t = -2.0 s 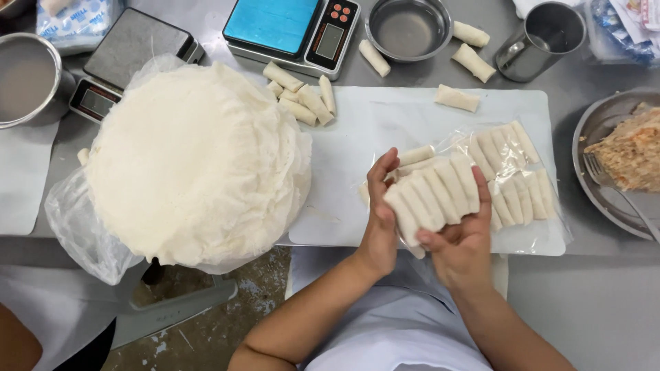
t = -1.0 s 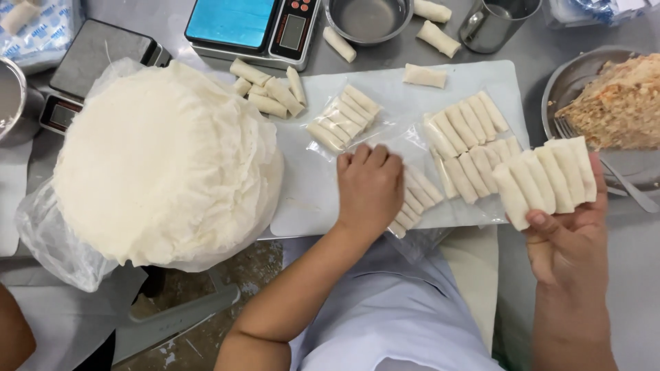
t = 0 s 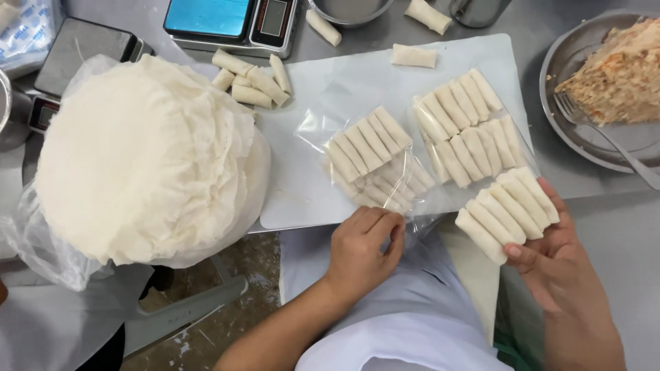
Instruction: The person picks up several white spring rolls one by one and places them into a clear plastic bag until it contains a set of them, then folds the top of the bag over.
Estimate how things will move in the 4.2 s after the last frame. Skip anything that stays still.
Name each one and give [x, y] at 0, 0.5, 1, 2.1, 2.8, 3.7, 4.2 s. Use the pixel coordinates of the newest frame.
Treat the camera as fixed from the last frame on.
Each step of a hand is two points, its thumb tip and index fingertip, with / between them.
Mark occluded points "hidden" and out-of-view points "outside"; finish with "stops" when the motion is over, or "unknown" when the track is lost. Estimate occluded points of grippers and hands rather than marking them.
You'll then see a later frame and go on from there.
row of white spring rolls: [507, 213] [450, 228] [446, 235] [437, 207] [396, 191] [381, 185] [376, 181]
clear plastic bag of spring rolls: [376, 163] [385, 166] [393, 174] [398, 179] [380, 169] [370, 164] [362, 163]
left hand: [396, 220]/[401, 223] [407, 221]/[410, 224] [420, 241]/[421, 242] [437, 243]/[438, 238] [409, 229]/[413, 219] [386, 243]/[395, 246] [391, 247]/[393, 258]
right hand: [510, 250]/[539, 183] [446, 256]/[477, 206] [440, 264]/[467, 218] [446, 236]/[467, 208] [443, 219]/[450, 203] [374, 219]/[394, 178] [381, 202]/[397, 174]

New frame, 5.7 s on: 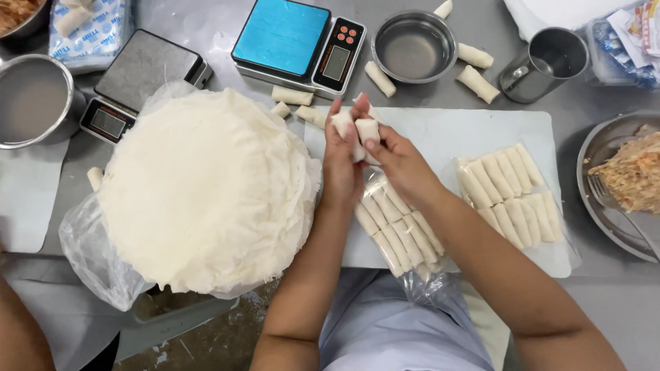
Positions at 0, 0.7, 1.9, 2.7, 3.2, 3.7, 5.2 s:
clear plastic bag of spring rolls: [510, 198] [508, 199] outside stops
bunch of white spring rolls: [349, 131] [344, 169] [332, 167] [337, 171] [418, 198] [425, 213] [362, 230]
white spring roll: [474, 56] [474, 56] [474, 56] [477, 59] [465, 189] [455, 211] [381, 224]
white spring roll: [442, 10] [442, 10] [442, 10] [482, 44] [445, 200] [442, 218] hidden
left hand: [339, 123]/[337, 101] [355, 158]/[337, 136] [347, 166]/[321, 146] [358, 169]/[323, 144] [429, 196]/[418, 167] [434, 209]/[424, 185] [365, 222]/[355, 206]
right hand: [364, 137]/[361, 127] [506, 199]/[528, 195] outside [480, 71]/[492, 58] [442, 199]/[450, 169] [440, 226]/[462, 184] [469, 180]/[461, 185]

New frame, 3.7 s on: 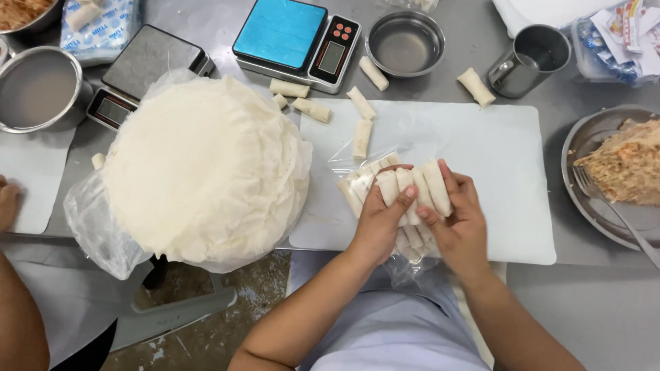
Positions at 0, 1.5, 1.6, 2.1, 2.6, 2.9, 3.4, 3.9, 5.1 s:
bunch of white spring rolls: [410, 192] [353, 212] [354, 212] [373, 212] [388, 187] [397, 200] [331, 218] [384, 186] [544, 269]
clear plastic bag: hidden [434, 190] [439, 170] [450, 179] hidden hidden hidden hidden [447, 178]
white spring roll: [437, 189] [371, 206] [372, 206] [394, 208] [409, 184] [419, 199] [345, 211] [401, 183] hidden
white spring roll: [475, 87] [475, 87] [475, 87] [475, 87] [428, 182] [438, 192] [332, 161] stops
white spring roll: [361, 102] [361, 102] [361, 102] [361, 102] [361, 102] [361, 102] [357, 94] [416, 174] hidden
left hand: [418, 187]/[410, 166] [356, 204]/[347, 190] [358, 204]/[348, 190] [374, 204]/[368, 186] [394, 188]/[377, 163] [404, 202]/[388, 174] [331, 212]/[322, 196] [384, 185]/[367, 162] [470, 220]/[467, 221]
right hand: [425, 205]/[446, 165] [457, 168]/[450, 173] [492, 161]/[480, 165] [476, 95]/[482, 83] [435, 178]/[435, 149] [444, 189]/[452, 172] [356, 103]/[366, 94] [420, 190]/[426, 161] [551, 290]/[570, 251]

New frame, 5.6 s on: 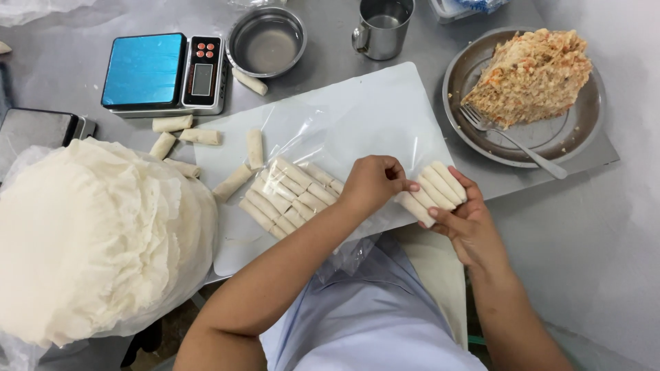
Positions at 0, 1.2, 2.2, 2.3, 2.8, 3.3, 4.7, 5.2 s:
bunch of white spring rolls: [431, 193] [448, 196] [436, 190] [420, 199] [273, 276] [266, 287] [337, 267] [356, 266]
clear plastic bag: [382, 160] [390, 169] [463, 219] [451, 230] [321, 261] [314, 278] [383, 256] [397, 254]
white spring roll: [200, 136] [200, 136] [200, 136] [200, 136] [200, 136] [216, 148] [367, 237] [379, 228]
left hand: [413, 182]/[400, 183] [421, 223]/[437, 183] [392, 251]/[403, 238] [369, 220]/[374, 188] [239, 266]/[258, 240] [224, 283]/[252, 254] [292, 230]/[344, 206] [307, 231]/[365, 213]
right hand: [431, 212]/[449, 171] [438, 221]/[459, 180] [434, 221]/[478, 164] [425, 235]/[460, 172] [325, 152]/[317, 155] [232, 146]/[222, 149] [393, 261]/[369, 222] [409, 237]/[398, 221]

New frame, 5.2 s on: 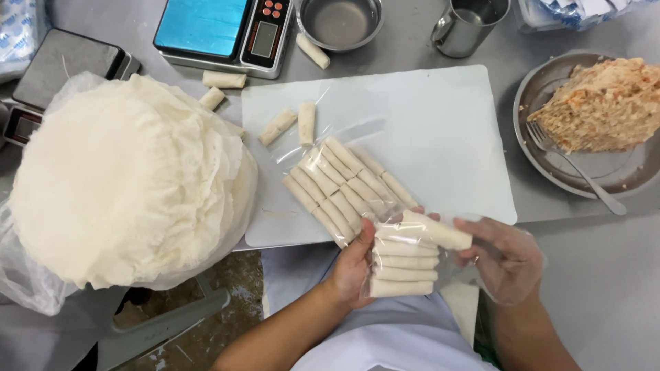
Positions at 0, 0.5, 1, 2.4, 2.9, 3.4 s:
row of white spring rolls: [351, 208] [351, 208] [351, 208] [351, 208] [351, 208] [379, 227]
clear plastic bag of spring rolls: [336, 193] [336, 193] [336, 193] [336, 193] [336, 193] [366, 203]
clear plastic bag of spring rolls: [379, 177] [379, 177] [379, 177] [379, 177] [379, 177] [387, 209]
bunch of white spring rolls: [403, 264] [399, 252] [418, 246] [452, 251] [458, 174] [459, 167]
clear plastic bag: [449, 260] [434, 252] [454, 247] [497, 268] [487, 200] [481, 191]
white spring roll: [437, 231] [403, 215] [433, 210] [475, 223] [486, 157] [481, 153]
left hand: [365, 219]/[421, 212] [366, 203]/[416, 203] [400, 205]/[416, 203] [441, 210]/[470, 208] [392, 205]/[384, 169] [346, 203]/[312, 173]
right hand: [461, 245]/[456, 227] [438, 257]/[439, 217] [460, 244]/[472, 234] [465, 274]/[465, 224] [487, 228]/[496, 180] [359, 194]/[383, 168]

